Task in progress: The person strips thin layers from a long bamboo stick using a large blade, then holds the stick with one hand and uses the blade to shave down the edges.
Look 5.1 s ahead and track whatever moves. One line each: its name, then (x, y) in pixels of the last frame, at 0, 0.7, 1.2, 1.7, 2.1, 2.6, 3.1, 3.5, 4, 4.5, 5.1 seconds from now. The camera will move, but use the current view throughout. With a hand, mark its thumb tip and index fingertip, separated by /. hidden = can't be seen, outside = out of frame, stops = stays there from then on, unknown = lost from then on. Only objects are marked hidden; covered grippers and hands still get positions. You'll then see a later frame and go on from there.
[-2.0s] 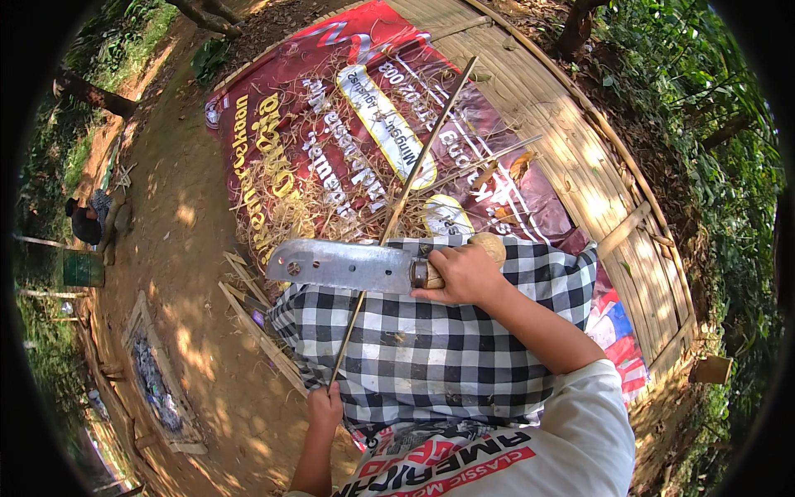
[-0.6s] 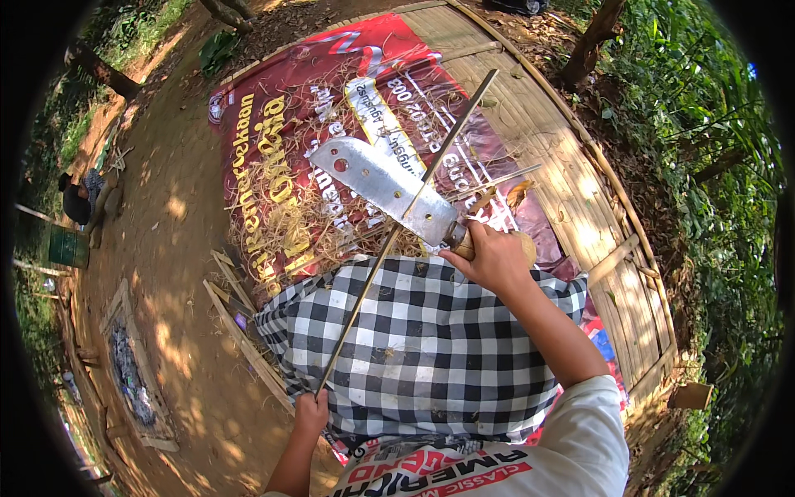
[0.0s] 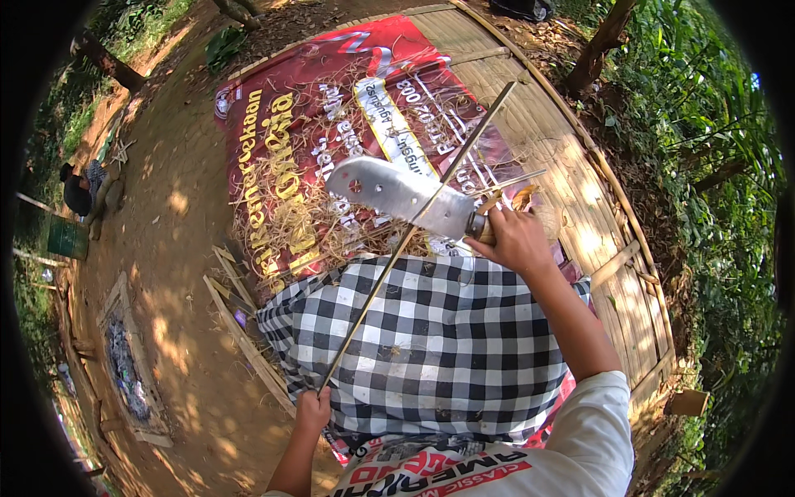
large cleaver with wooden handle: (432, 206) (393, 289) (461, 188) (480, 143) (419, 250) (484, 165) (511, 126) (516, 143) (464, 185) (526, 136) (497, 175)
long bamboo stick: (409, 234) (414, 236) (419, 243) (425, 229) (419, 239) (419, 244) (428, 232) (425, 243) (421, 227) (419, 241) (420, 231)
right hand: (465, 246)/(496, 228) (437, 303)/(464, 275) (488, 241)/(520, 229) (503, 203)/(534, 195) (461, 275)/(491, 252) (515, 215)/(536, 206) (542, 182)/(555, 179) (540, 206)/(550, 203) (517, 226)/(525, 213) (561, 190)/(571, 187) (540, 223)/(551, 215)

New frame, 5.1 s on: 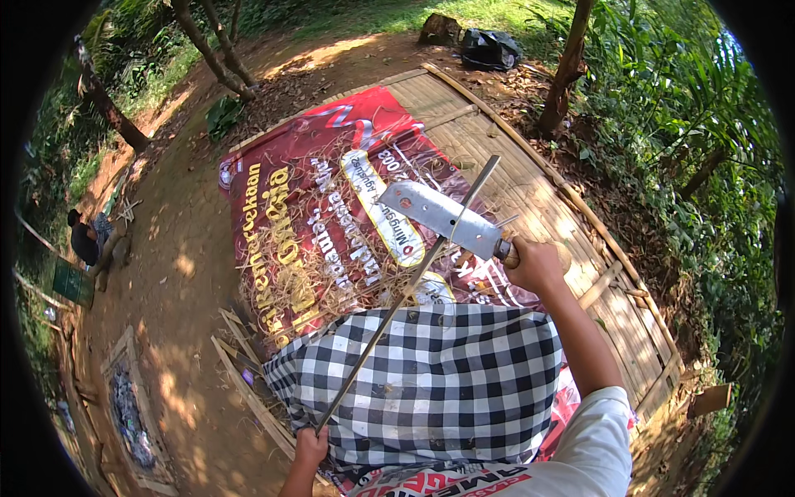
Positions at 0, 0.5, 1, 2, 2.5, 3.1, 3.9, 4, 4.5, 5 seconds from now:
large cleaver with wooden handle: (463, 227) (550, 169) (532, 216) (478, 242) (474, 239) (463, 226) (396, 345) (399, 345) (367, 378) (428, 261)
long bamboo stick: (407, 287) (409, 274) (395, 271) (411, 310) (415, 303) (387, 300) (392, 309) (395, 309) (393, 309) (400, 306)
left hand: (327, 427)/(319, 440) (327, 424)/(321, 437) (325, 428)/(320, 441) (309, 438)/(302, 439) (326, 432)/(324, 444) (326, 434)/(322, 441) (335, 432)/(331, 442) stops
right hand: (507, 262)/(517, 253) (557, 214)/(567, 218) (530, 260)/(533, 265) (450, 268)/(439, 266) (447, 273)/(445, 266) (452, 285)/(455, 280) (453, 345)/(450, 329) (457, 343)/(454, 327) (427, 371)/(424, 360) (476, 305)/(479, 291)

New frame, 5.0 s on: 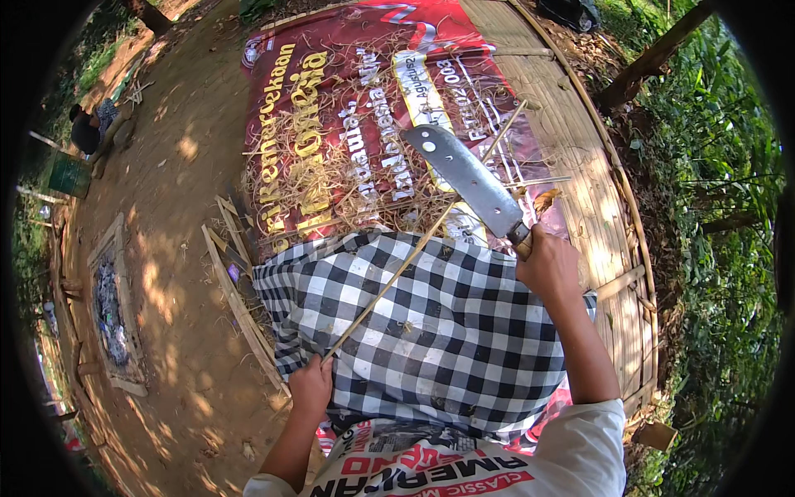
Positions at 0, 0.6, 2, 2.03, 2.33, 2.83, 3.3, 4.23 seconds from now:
large cleaver with wooden handle: (483, 195) (423, 276) (493, 207) (509, 196) (408, 281) (414, 272) (402, 287) (466, 247)
long bamboo stick: (430, 232) (430, 241) (426, 252) (432, 250) (424, 244) (433, 245) (435, 244) (432, 255)
right hand: (521, 261)/(529, 247) (484, 292)/(487, 275) (519, 266)/(528, 256) (533, 255)/(543, 248) (467, 306)/(470, 289) (470, 309)/(474, 292) (468, 314)/(473, 298) (515, 287)/(520, 272)

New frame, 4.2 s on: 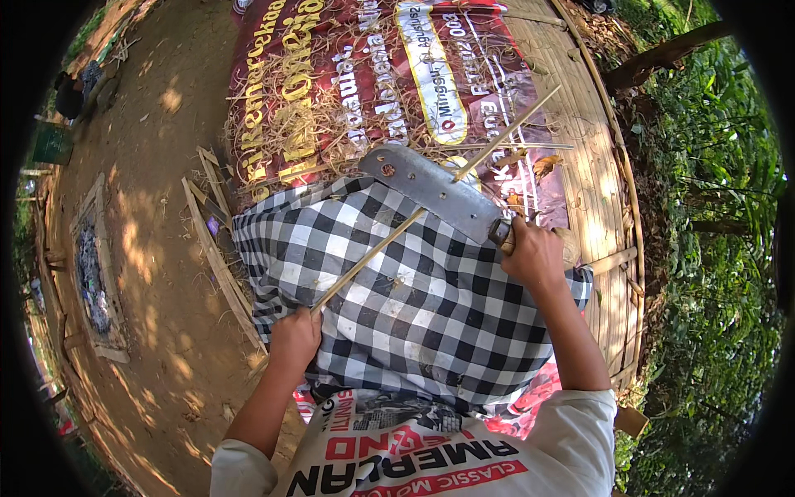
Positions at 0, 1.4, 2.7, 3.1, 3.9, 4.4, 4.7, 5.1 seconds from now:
large cleaver with wooden handle: (458, 204) (485, 174) (447, 182) (434, 196) (388, 230) (403, 222) (360, 244) (384, 210)
long bamboo stick: (420, 210) (424, 192) (379, 184) (375, 207) (377, 180) (392, 178) (384, 179) (393, 174)
left hand: (315, 313)/(307, 324) (302, 321)/(293, 330) (275, 326)/(267, 348) (283, 323)/(273, 322) (290, 326)/(283, 344) (295, 321)/(287, 340) (299, 319)/(293, 338) (305, 316)/(296, 337)
right hand: (509, 250)/(515, 235) (529, 223)/(539, 213) (482, 240)/(490, 212) (470, 247)/(478, 219) (426, 269)/(443, 239) (440, 254)/(456, 225) (399, 275)/(419, 247) (414, 256)/(439, 226)

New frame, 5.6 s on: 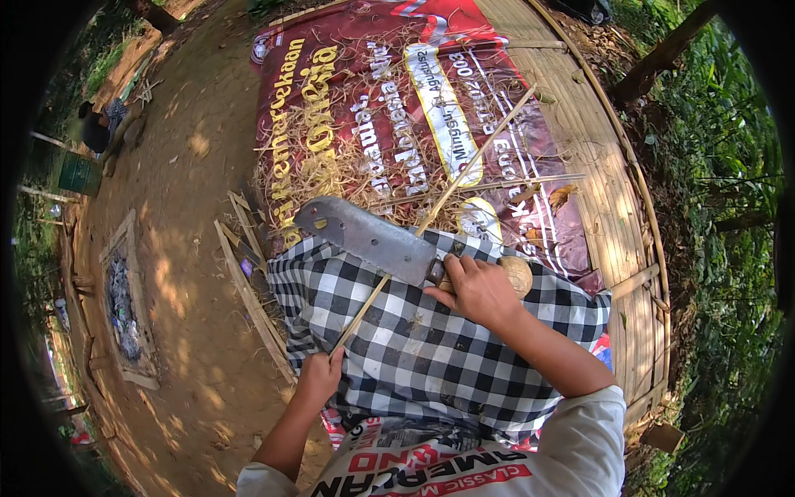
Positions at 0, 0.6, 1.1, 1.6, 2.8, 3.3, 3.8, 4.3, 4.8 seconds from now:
large cleaver with wooden handle: (400, 252) (422, 247) (433, 239) (452, 221) (526, 168) (540, 158) (546, 163) (554, 161) (541, 156)
long bamboo stick: (429, 220) (426, 223) (426, 218) (428, 220) (434, 230) (432, 223) (428, 227) (423, 222) (398, 226)
left hand: (341, 349)/(330, 369) (337, 353)/(325, 372) (336, 351)/(324, 369) (334, 349)/(322, 367) (334, 344)/(318, 364) (328, 345)/(312, 362) (331, 340)/(314, 357) (324, 343)/(308, 357) (315, 347)/(298, 363)
right hand: (427, 293)/(453, 268) (460, 271)/(482, 248) (468, 265)/(492, 244) (486, 246)/(513, 226) (535, 212)/(558, 203) (545, 200)/(566, 202) (550, 202)/(569, 202) (556, 200)/(575, 200) (542, 204)/(562, 195)

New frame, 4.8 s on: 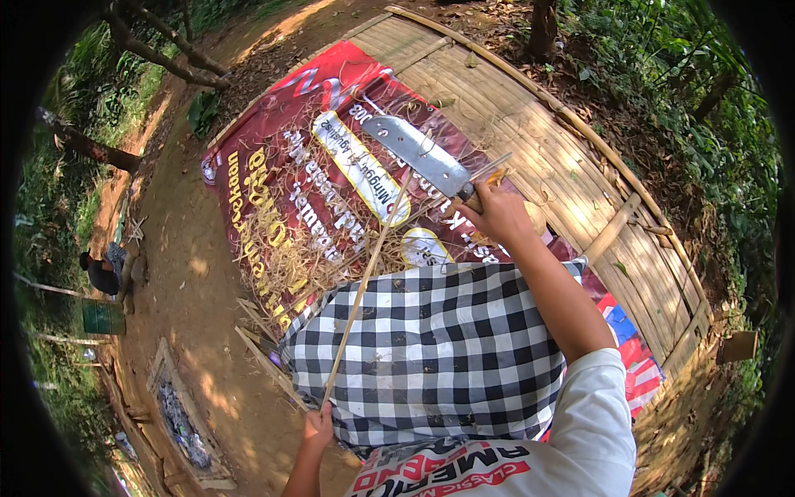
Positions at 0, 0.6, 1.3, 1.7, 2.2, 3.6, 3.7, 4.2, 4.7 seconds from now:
large cleaver with wooden handle: (436, 165) (417, 185) (414, 203) (511, 137) (469, 152) (485, 182) (479, 186) (454, 233) (468, 238)
long bamboo stick: (365, 280) (360, 258) (367, 259) (371, 249) (370, 252) (409, 294) (407, 296) (414, 291) (422, 300)
right hand: (458, 208)/(478, 188) (440, 224)/(458, 206) (440, 230)/(458, 207) (507, 166)/(527, 171) (489, 197)/(498, 178) (518, 211)/(506, 227) (505, 218)/(499, 235) (480, 259)/(481, 270) (498, 260)/(494, 271)

